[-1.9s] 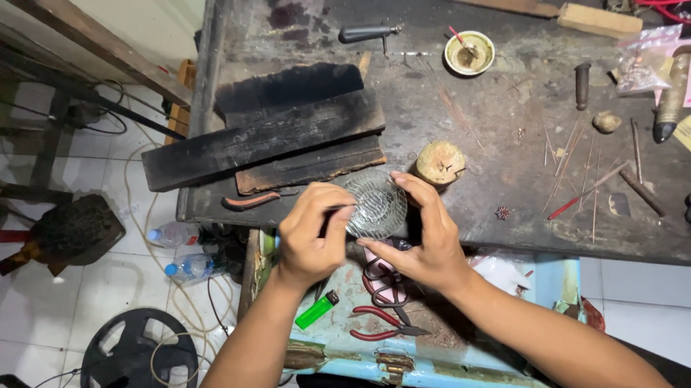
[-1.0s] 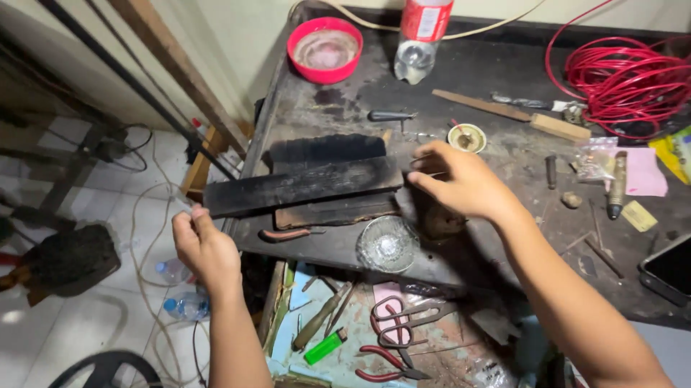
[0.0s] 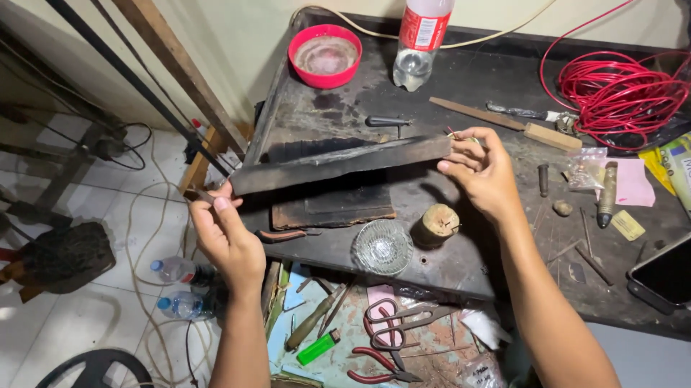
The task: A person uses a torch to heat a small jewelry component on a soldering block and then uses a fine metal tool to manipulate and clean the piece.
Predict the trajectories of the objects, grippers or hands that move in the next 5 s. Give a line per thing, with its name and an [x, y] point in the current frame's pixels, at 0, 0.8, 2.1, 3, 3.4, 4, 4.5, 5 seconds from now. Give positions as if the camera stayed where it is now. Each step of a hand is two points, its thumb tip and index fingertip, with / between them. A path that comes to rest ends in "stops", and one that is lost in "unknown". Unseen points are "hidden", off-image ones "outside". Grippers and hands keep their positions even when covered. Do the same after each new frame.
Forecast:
long black charcoal soldering block: [340, 164] [343, 183] [358, 192] stops
metal tweezers: [201, 194] [229, 168] hidden [335, 226] [344, 241] [304, 223] [310, 219] [309, 215]
small copper jewelry piece: [531, 223] [531, 223] [531, 223] [531, 223] [531, 223] [438, 211] [360, 200] [359, 198]
round ribbed glass dish: [382, 248] [382, 248] [382, 248] [382, 248] [398, 247] [401, 253] stops
left hand: [216, 202]/[227, 203] [240, 187]/[249, 185] [258, 190]/[259, 193] [347, 231]/[343, 212] [352, 234]/[362, 227] [303, 218]/[307, 209] [312, 217]/[314, 208] [311, 213]/[314, 203]
right hand: [444, 165]/[464, 134] [428, 162]/[435, 172] [459, 192]/[475, 174] [388, 276]/[416, 237] [395, 271]/[429, 235] [482, 273]/[486, 261] [362, 199]/[357, 190] [364, 193]/[357, 183]

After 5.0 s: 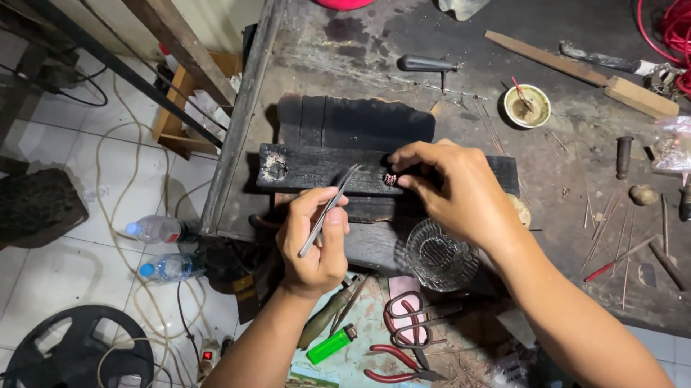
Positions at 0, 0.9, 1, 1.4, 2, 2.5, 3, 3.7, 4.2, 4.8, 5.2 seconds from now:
metal tweezers: [328, 210] [330, 209] [330, 209] [331, 209] [333, 214] [404, 266] [410, 268] [412, 265] [372, 265] [333, 272] [300, 291]
left hand: [330, 209]/[335, 193] [332, 207]/[335, 193] [332, 207]/[335, 193] [331, 206]/[337, 191] [338, 211]/[344, 197] [420, 264]/[419, 260] [427, 264]/[427, 264] [427, 263]/[427, 263] [395, 254]/[396, 256] [347, 265]/[347, 265] [322, 289]/[329, 291]
right hand: [401, 177]/[391, 163] [396, 179]/[392, 174] [398, 178]/[393, 174] [397, 175]/[392, 172] [411, 171]/[402, 161] [469, 286]/[508, 249] [454, 291]/[490, 248] [455, 291]/[490, 249] [455, 288]/[488, 250] [461, 279]/[490, 249] [463, 278]/[492, 247]

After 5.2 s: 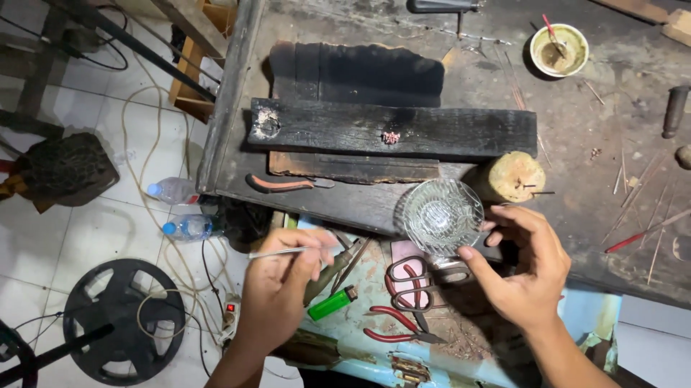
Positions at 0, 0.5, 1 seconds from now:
metal tweezers: [289, 250] [357, 240] [361, 229]
round ribbed glass dish: [442, 217] [450, 226] [543, 239]
left hand: [311, 249]/[319, 251] [355, 249]/[368, 268] [361, 237]/[371, 255]
right hand: [463, 244]/[497, 212] [457, 267]/[475, 238] [543, 272]/[577, 251]

